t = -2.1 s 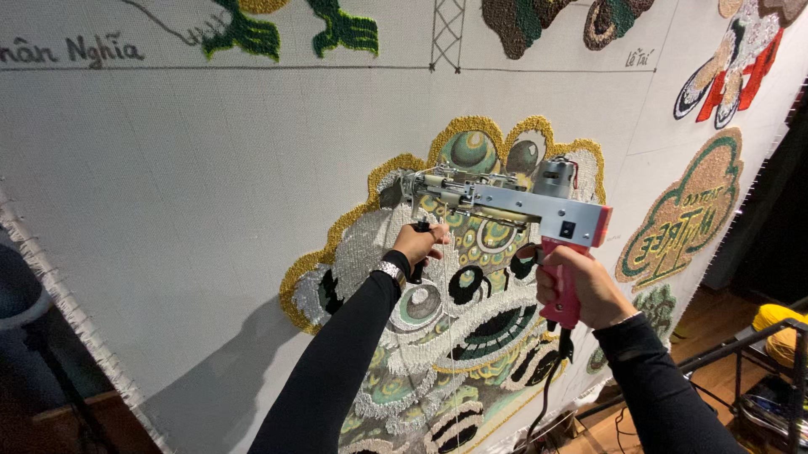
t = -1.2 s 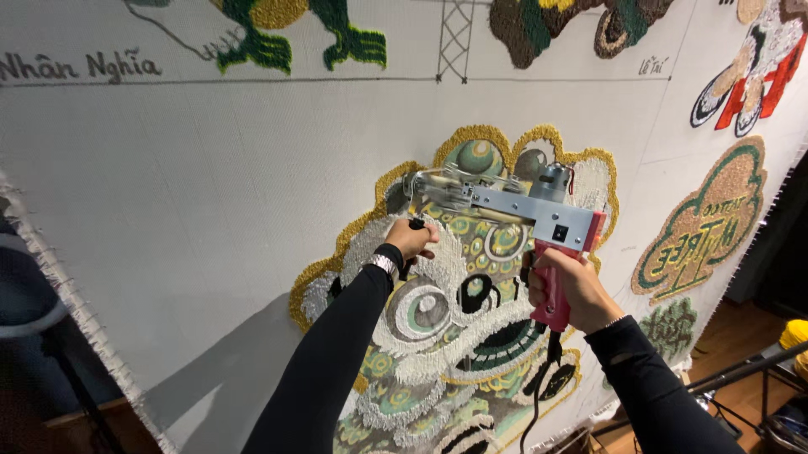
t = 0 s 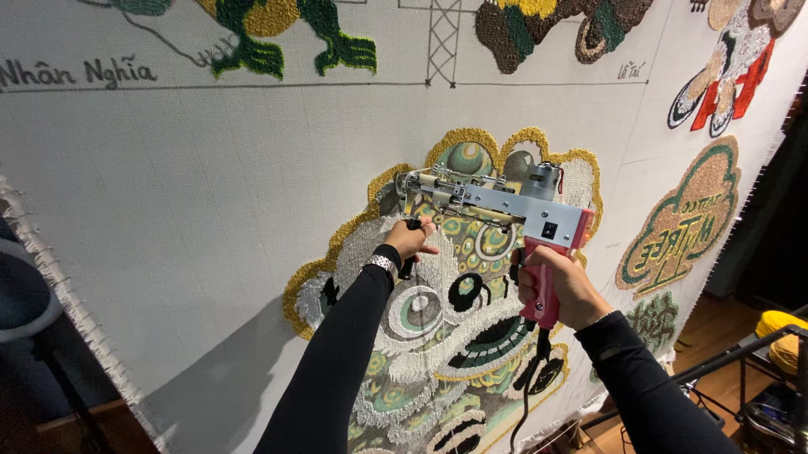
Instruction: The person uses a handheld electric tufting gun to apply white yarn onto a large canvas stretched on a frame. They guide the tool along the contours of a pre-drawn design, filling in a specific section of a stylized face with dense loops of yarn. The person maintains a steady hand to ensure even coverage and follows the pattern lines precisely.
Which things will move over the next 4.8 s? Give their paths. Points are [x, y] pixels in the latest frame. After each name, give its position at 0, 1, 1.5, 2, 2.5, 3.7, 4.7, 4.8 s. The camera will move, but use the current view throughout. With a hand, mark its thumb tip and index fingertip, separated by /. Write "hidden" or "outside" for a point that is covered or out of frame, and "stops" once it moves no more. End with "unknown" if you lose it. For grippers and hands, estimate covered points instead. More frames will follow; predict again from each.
pink and silver tufting gun: [508, 209] [548, 221] [561, 228] [543, 229] [537, 228] [502, 209] [510, 209] [510, 209]
left hand: [430, 226]/[429, 220] [475, 234]/[472, 234] [478, 250]/[477, 251] [472, 246]/[470, 252] [465, 254]/[464, 256] [431, 226]/[421, 243] [433, 223]/[426, 240] [434, 223]/[426, 239]
right hand: [529, 252]/[530, 264] [584, 273]/[553, 273] [590, 287]/[553, 276] [577, 285]/[540, 277] [571, 277]/[548, 281] [522, 254]/[518, 262] [531, 257]/[530, 268] [532, 257]/[527, 266]

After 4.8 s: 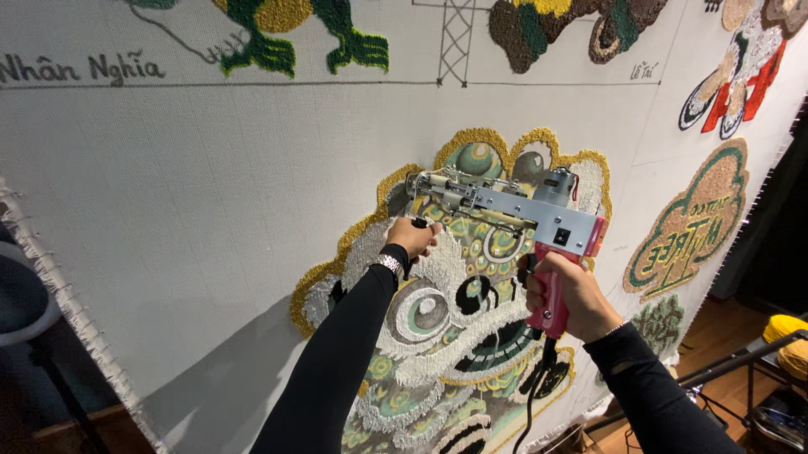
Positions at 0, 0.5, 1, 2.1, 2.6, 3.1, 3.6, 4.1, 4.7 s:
pink and silver tufting gun: [518, 211] [536, 219] [561, 233] [549, 233] [541, 230] [514, 213] [516, 212] [517, 212] [537, 223]
left hand: [441, 224]/[433, 240] [466, 228]/[460, 219] [479, 240]/[468, 255] [472, 257]/[471, 267] [470, 248]/[467, 255] [445, 229]/[443, 237] [445, 226]/[441, 233] [444, 224]/[440, 231] [465, 230]/[464, 221]
right hand: [540, 260]/[535, 269] [571, 275]/[541, 270] [591, 290]/[573, 289] [582, 291]/[549, 283] [572, 285]/[540, 280] [538, 260]/[519, 261] [539, 261]/[531, 268] [539, 263]/[531, 269] [569, 282]/[538, 275]

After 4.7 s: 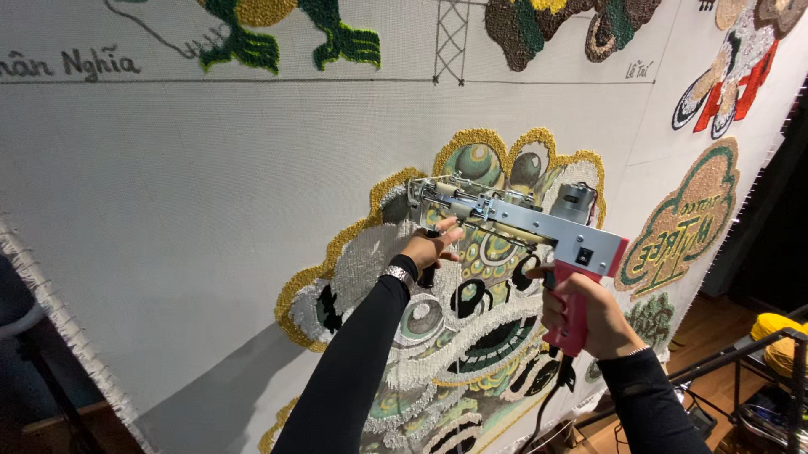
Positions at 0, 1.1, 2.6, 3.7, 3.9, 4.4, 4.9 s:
pink and silver tufting gun: [530, 224] [536, 234] [506, 219] [505, 214] [504, 214] [508, 217] [548, 240]
left hand: [458, 231]/[457, 222] [459, 252]/[461, 265] [402, 243]/[388, 253] [396, 234]/[386, 235] [397, 235]/[386, 236] [407, 239]/[395, 245] [466, 252]/[459, 233]
right hand: [562, 285]/[531, 277] [575, 288]/[538, 287] [526, 268]/[508, 272] [518, 264]/[511, 270] [517, 266]/[511, 271] [526, 274]/[504, 270] [574, 302]/[545, 292]

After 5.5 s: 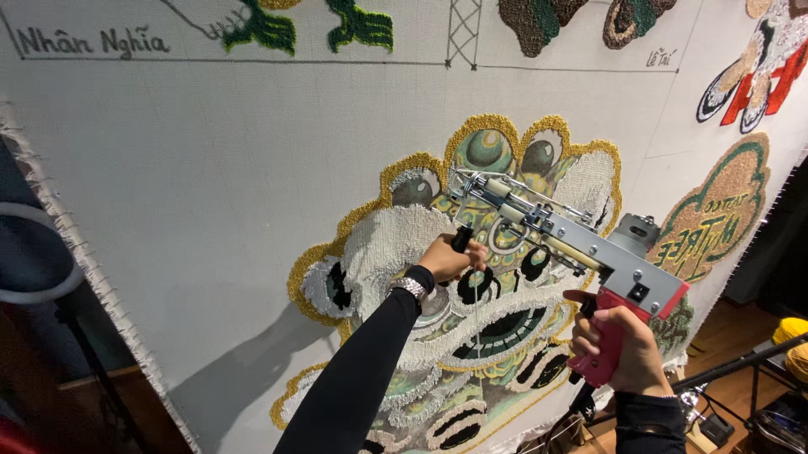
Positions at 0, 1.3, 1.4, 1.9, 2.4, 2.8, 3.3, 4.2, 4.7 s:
pink and silver tufting gun: [578, 245] [539, 248] [538, 247] [542, 246] [543, 246] [544, 245] [545, 243] stops
left hand: [482, 254]/[484, 254] [447, 260]/[434, 266] [447, 261]/[435, 265] [452, 259]/[438, 268] [451, 259]/[435, 268] [453, 258]/[439, 267] [452, 257]/[440, 263] [454, 255]/[446, 261] [457, 258]/[453, 261]
right hand: [601, 312]/[571, 304] [556, 305]/[537, 302] [556, 304]/[553, 309] [561, 305]/[550, 307] [561, 305]/[535, 298] [561, 303]/[549, 306] [562, 300]/[546, 299] [563, 297]/[561, 303] [571, 300]/[552, 301]

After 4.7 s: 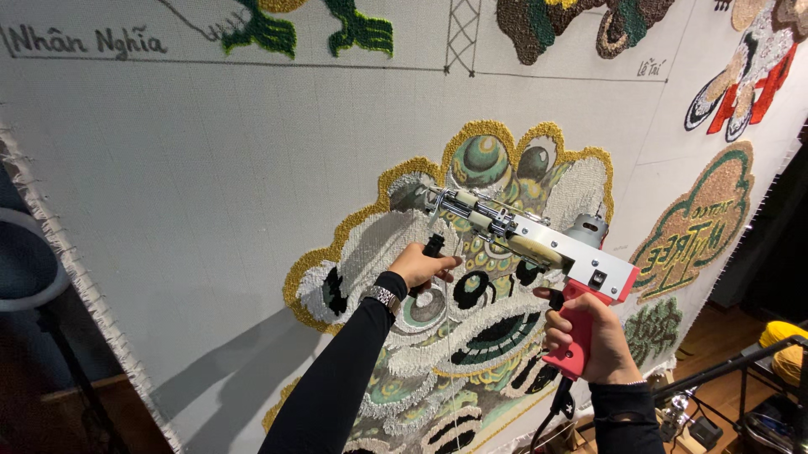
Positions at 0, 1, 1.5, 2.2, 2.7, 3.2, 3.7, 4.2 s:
pink and silver tufting gun: [547, 243] [553, 262] [568, 269] [559, 287] [514, 285] [508, 300] [512, 310] [522, 302]
left hand: [455, 261]/[450, 265] [463, 284]/[466, 294] [481, 285]/[476, 303] [476, 315]/[481, 321] [451, 327]/[453, 323] [445, 340]/[446, 331] [450, 350]/[450, 342] [452, 337]/[456, 350]
right hand: [569, 302]/[550, 304] [605, 290]/[559, 309] [625, 298]/[578, 315] [626, 302]/[592, 304] [766, 332]/[666, 271] [738, 321]/[634, 272] [713, 334]/[628, 292] [565, 329]/[552, 333]

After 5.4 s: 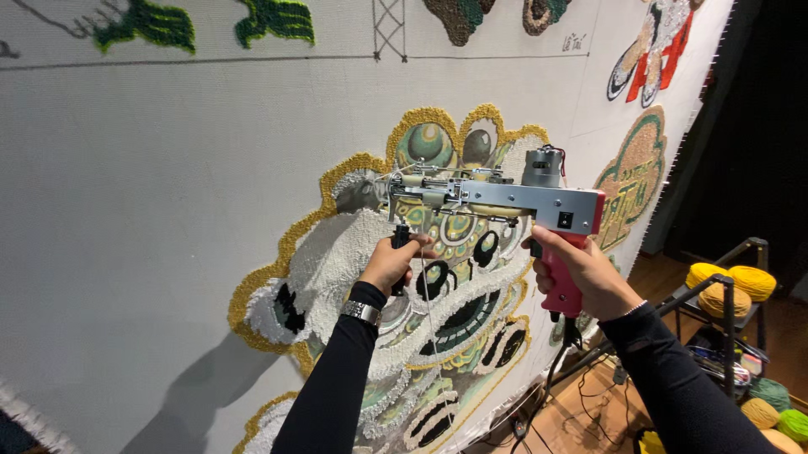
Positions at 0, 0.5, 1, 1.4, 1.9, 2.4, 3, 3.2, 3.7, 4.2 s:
pink and silver tufting gun: [510, 199] [507, 204] [509, 209] [508, 208] [502, 206] [478, 200] [470, 203] [471, 204] [469, 200] [468, 196]
left hand: [424, 240]/[429, 243] [423, 239]/[429, 248] [419, 247]/[429, 248] [417, 246]/[427, 247] [414, 243]/[423, 246] [404, 229]/[408, 242] [387, 228]/[381, 245] [383, 227]/[374, 241] [381, 222]/[373, 234] [383, 218]/[372, 233]
right hand: [539, 232]/[541, 245] [537, 236]/[537, 249] [540, 240]/[538, 254] [538, 241]/[539, 255] [530, 238]/[529, 250] [501, 234]/[499, 249] [488, 239]/[481, 255] [486, 241]/[483, 259] [483, 237]/[478, 254] [483, 234]/[477, 252]

